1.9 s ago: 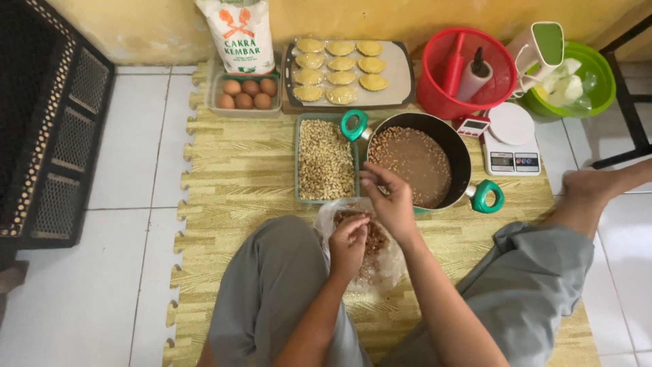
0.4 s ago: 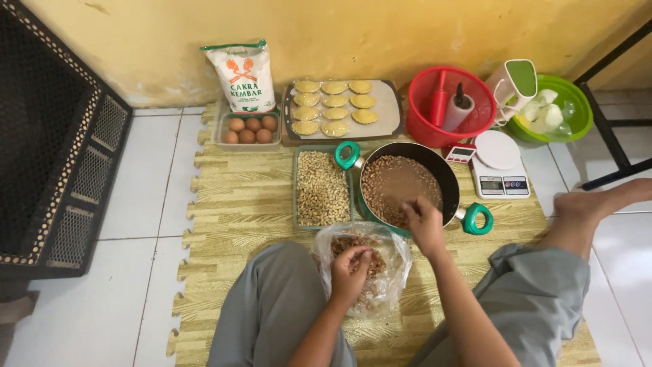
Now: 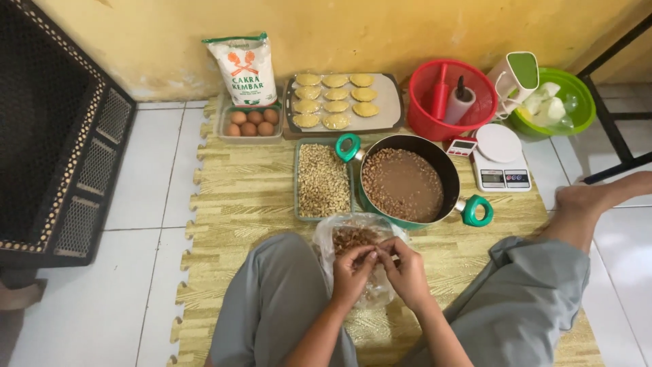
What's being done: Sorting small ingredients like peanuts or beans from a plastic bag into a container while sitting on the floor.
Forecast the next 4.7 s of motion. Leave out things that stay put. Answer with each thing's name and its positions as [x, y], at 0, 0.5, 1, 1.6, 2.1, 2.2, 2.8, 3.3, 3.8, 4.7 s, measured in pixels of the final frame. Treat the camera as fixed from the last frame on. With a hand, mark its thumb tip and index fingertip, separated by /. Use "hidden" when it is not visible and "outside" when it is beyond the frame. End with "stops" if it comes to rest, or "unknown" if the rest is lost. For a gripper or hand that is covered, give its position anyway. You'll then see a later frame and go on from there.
peanut: [377, 248] [375, 258] [375, 261] [377, 257] [376, 255] [378, 251] hidden hidden hidden hidden
left hand: [375, 258]/[376, 247] [373, 261]/[378, 255] [370, 260]/[375, 260] [377, 259]/[377, 254] [370, 255]/[373, 255] [367, 253]/[369, 252] [363, 251]/[363, 246] [375, 256]/[376, 250] [374, 256]/[379, 253] [379, 259]/[384, 255]
right hand: [381, 255]/[378, 250] [382, 263]/[374, 259] [380, 263]/[377, 255] [381, 263]/[379, 255] [380, 260]/[378, 252] [381, 254]/[380, 246] [364, 218]/[372, 205] [378, 254]/[388, 248] [380, 262]/[385, 265] [381, 262]/[392, 269]

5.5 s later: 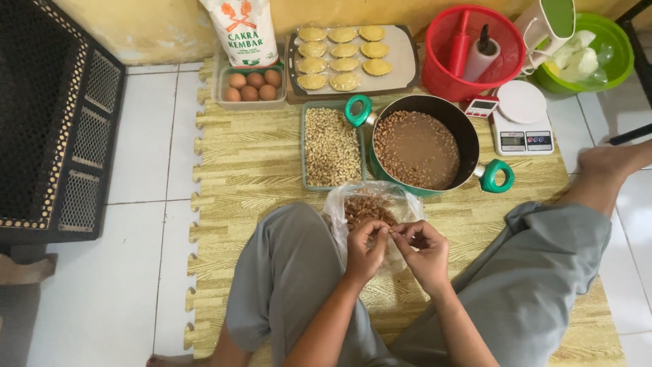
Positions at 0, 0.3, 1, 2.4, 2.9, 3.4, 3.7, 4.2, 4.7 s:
peanut: [390, 229] [390, 230] [390, 231] [388, 225] [398, 221] [398, 222] [403, 221] [398, 223] [401, 226]
left hand: [385, 229]/[390, 230] [387, 229]/[392, 230] [383, 231]/[389, 231] [385, 229]/[389, 222] [396, 225]/[399, 216] [394, 217]/[400, 218] [402, 222]/[409, 219] [398, 218]/[403, 220] [399, 222]/[405, 224]
right hand: [392, 234]/[406, 242] [390, 236]/[405, 244] [392, 235]/[401, 248] [390, 234]/[397, 242] [399, 229]/[415, 235] [400, 227]/[414, 244] [403, 225]/[423, 240] [400, 228]/[418, 245] [400, 231]/[420, 248]

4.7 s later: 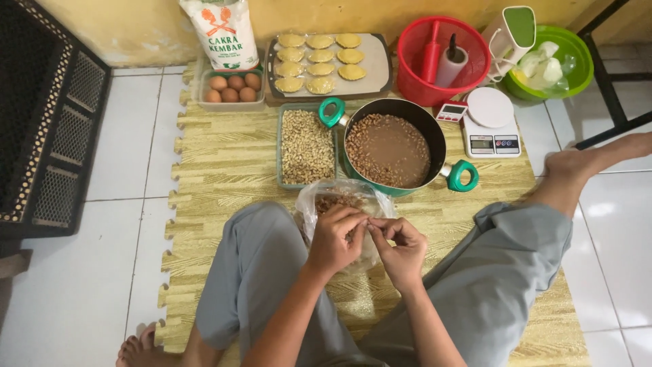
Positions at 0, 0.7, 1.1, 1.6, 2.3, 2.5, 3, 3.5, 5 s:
right hand: [367, 227]/[385, 243] [372, 224]/[392, 240] [368, 226]/[385, 245] [368, 225]/[386, 242] [367, 225]/[386, 236] [368, 223]/[385, 233] [365, 222]/[381, 233] [363, 221]/[377, 233] [363, 218]/[376, 225]

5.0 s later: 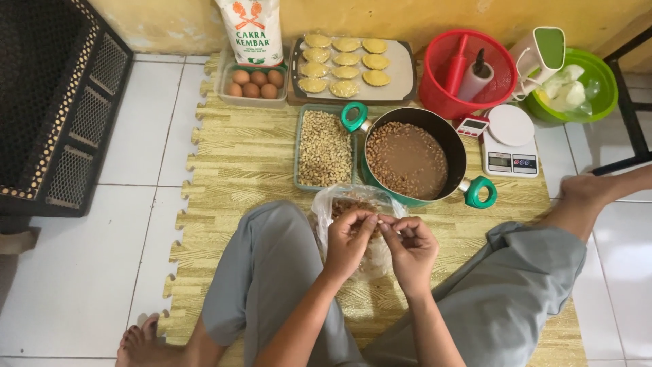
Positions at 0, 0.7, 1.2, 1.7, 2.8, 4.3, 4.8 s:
left hand: [375, 217]/[379, 222] [354, 227]/[365, 219] [365, 232]/[366, 216] [365, 226]/[367, 217] [374, 234]/[378, 223] [375, 227]/[382, 229] [380, 226]/[384, 233]
right hand: [382, 225]/[395, 233] [360, 163]/[364, 152] [396, 190]/[393, 181] [404, 175]/[408, 165] [379, 237]/[380, 229] [379, 236]/[382, 230] [385, 234]/[385, 228]

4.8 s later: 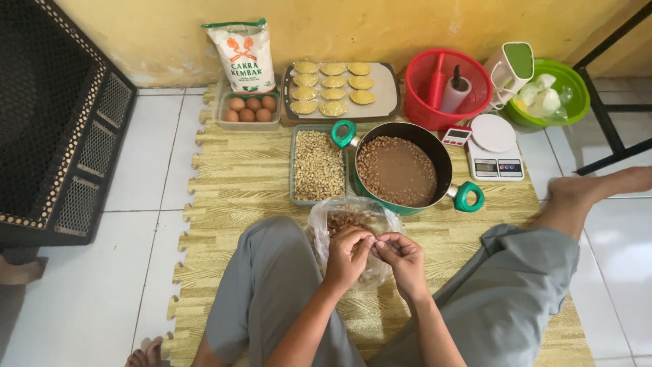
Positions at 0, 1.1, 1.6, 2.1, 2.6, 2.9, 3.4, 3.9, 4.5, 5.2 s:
peanut: [375, 241] [378, 239] [376, 240] [376, 238] [370, 233] [367, 232] [376, 226] hidden hidden hidden
left hand: [372, 235]/[377, 241] [375, 236]/[380, 238] [372, 238]/[377, 238] [373, 236]/[377, 237] [365, 232]/[369, 233] [365, 230]/[367, 230] [355, 234]/[354, 230] [352, 234]/[353, 224] [362, 233]/[367, 226] [370, 232]/[376, 234]
right hand: [379, 243]/[379, 238] [382, 244]/[383, 239] [380, 242]/[381, 237] [380, 240]/[379, 234] [374, 234]/[370, 230] [369, 237]/[369, 226] [377, 228]/[375, 222] [349, 183]/[350, 170] [373, 233]/[371, 229] [377, 242]/[374, 236]

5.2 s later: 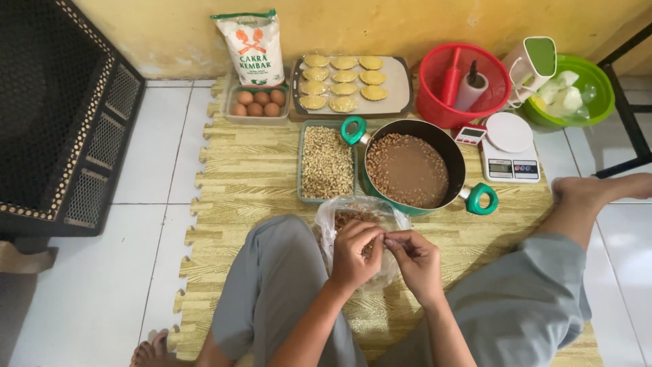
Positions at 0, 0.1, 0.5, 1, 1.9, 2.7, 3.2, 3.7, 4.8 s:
left hand: [381, 232]/[387, 234] [380, 232]/[387, 234] [386, 234]/[389, 239] [388, 233]/[393, 235] [385, 229]/[393, 232] [384, 232]/[387, 229] [386, 237]/[388, 232] [379, 233]/[383, 231] [369, 234]/[366, 218]
right hand: [388, 242]/[385, 236] [387, 243]/[384, 236] [392, 242]/[391, 235] [395, 241]/[395, 235] [395, 239]/[393, 232] [387, 242]/[387, 228] [388, 246]/[390, 235] [386, 244]/[389, 228] [389, 192]/[388, 186]

